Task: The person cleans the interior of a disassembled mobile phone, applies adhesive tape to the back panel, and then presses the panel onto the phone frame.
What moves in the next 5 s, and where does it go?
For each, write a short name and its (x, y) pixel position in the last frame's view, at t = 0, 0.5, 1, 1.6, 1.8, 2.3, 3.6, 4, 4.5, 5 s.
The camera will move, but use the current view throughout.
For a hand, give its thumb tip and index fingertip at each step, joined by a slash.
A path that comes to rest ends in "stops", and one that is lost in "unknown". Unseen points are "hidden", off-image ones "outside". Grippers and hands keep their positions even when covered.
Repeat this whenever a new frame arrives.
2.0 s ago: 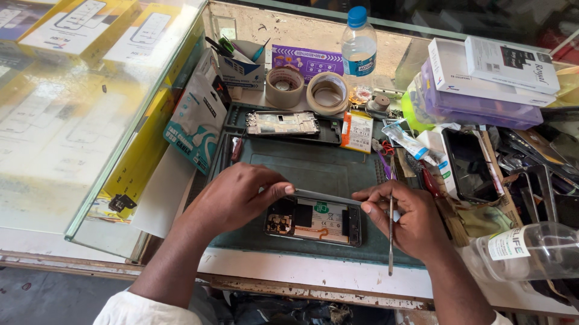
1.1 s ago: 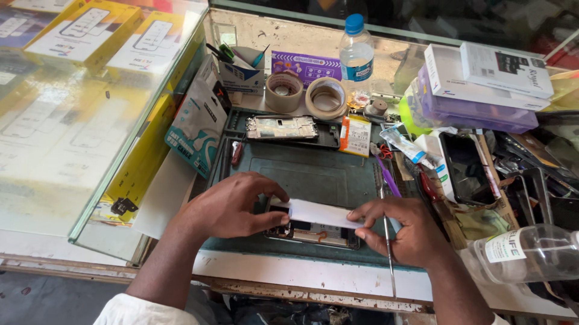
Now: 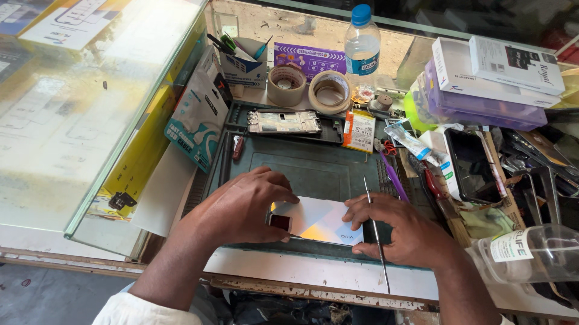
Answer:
phone back panel, iridescent white outside and grey inside: (318, 221) (322, 201) (346, 187) (357, 176) (366, 183) (346, 203) (355, 190) (358, 191) (350, 188) (358, 193)
thin metal scalpel tool: (376, 235) (395, 229) (396, 222) (427, 216) (419, 216) (403, 211) (391, 235) (386, 237) (392, 239) (412, 230)
left hand: (281, 238)/(296, 201) (288, 201)/(294, 193) (305, 200)/(327, 175) (298, 190)/(319, 166) (315, 203)/(331, 175) (336, 215)/(339, 186) (340, 211)/(332, 192) (341, 212)/(333, 193) (340, 205)/(333, 191) (340, 210)/(336, 195)
right hand: (354, 255)/(358, 230) (371, 216)/(374, 207) (365, 209)/(372, 191) (395, 190)/(400, 187) (385, 200)/(403, 176) (375, 205)/(377, 186) (368, 208)/(364, 207) (367, 210)/(365, 210) (369, 207)/(367, 202) (388, 193)/(384, 193)

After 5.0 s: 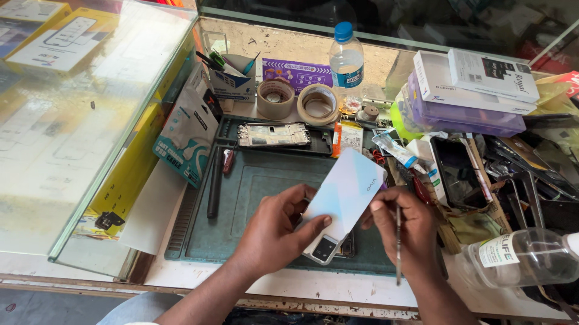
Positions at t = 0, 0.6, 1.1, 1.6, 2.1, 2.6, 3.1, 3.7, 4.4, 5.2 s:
phone back panel, iridescent white outside and grey inside: (343, 204) (323, 206) (327, 203) (329, 204) (343, 213) (318, 216) (308, 228) (299, 232) (315, 230) (312, 215)
thin metal scalpel tool: (398, 239) (380, 225) (383, 230) (380, 234) (398, 231) (380, 241) (357, 245) (356, 239) (397, 231) (397, 230)
left hand: (326, 221)/(322, 206) (304, 191)/(316, 190) (302, 200)/(312, 187) (278, 192)/(301, 182) (289, 180)/(298, 189) (283, 195)/(287, 185) (275, 209)/(275, 196) (274, 200)/(280, 192) (302, 205)/(304, 198) (297, 188)/(292, 181)
right hand: (374, 203)/(370, 203) (352, 221)/(353, 203) (359, 209)/(367, 216) (350, 217)/(361, 224) (375, 201)/(372, 190) (355, 212)/(351, 197) (331, 267)/(325, 206) (330, 250)/(329, 202) (368, 210)/(363, 204) (372, 206)/(373, 198)

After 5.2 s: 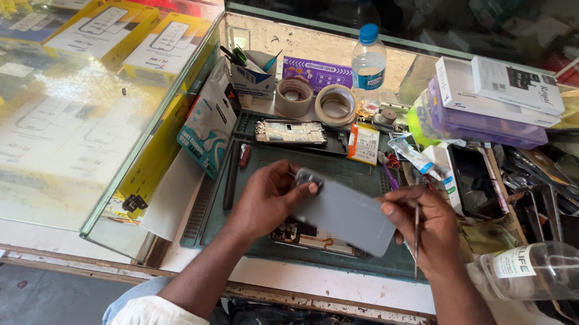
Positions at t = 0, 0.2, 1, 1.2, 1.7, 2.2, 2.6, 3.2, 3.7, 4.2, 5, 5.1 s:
phone back panel, iridescent white outside and grey inside: (344, 212) (362, 181) (336, 181) (332, 185) stops
open phone frame with exposed battery: (314, 239) (314, 239) (320, 238) (321, 236) (317, 232) (328, 235) (335, 234) (339, 231) (326, 217) (325, 210) (338, 214) (338, 212)
thin metal scalpel tool: (417, 235) (427, 223) (385, 220) (390, 218) (413, 232) (407, 231) (357, 191) (380, 223) stops
purple toothbrush: (391, 177) (391, 177) (391, 177) (391, 177) (391, 177) (391, 177) (391, 177) (400, 173) (375, 206) (383, 189) (383, 199) (410, 185)
left hand: (317, 186)/(312, 179) (300, 194)/(292, 166) (283, 255)/(292, 211) (285, 255)/(301, 205) (270, 253)/(291, 204) (272, 254)/(290, 206) (280, 257)/(295, 208) (292, 245)/(310, 178) (302, 215)/(297, 193) (300, 223)/(299, 191) stops
right hand: (389, 209)/(390, 201) (407, 190)/(412, 183) (378, 191)/(370, 187) (395, 185)/(386, 172) (374, 229)/(369, 220) (368, 224)/(367, 212) (367, 214)/(384, 222) (404, 192)/(406, 175) (386, 207)/(386, 197) (385, 196)/(387, 188) (377, 204)/(379, 199) (399, 195)/(402, 189)

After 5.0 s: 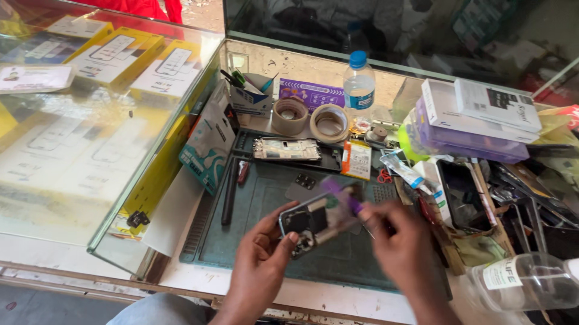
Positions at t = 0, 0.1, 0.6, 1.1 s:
purple toothbrush: (353, 203) (380, 192) (402, 185) (418, 200)
left hand: (297, 235)/(296, 204) (294, 233)/(294, 205) (291, 232)/(292, 205) (325, 268)/(302, 185)
right hand: (366, 216)/(368, 210) (387, 206)/(390, 201) (393, 201)/(396, 190) (372, 218)/(367, 213)

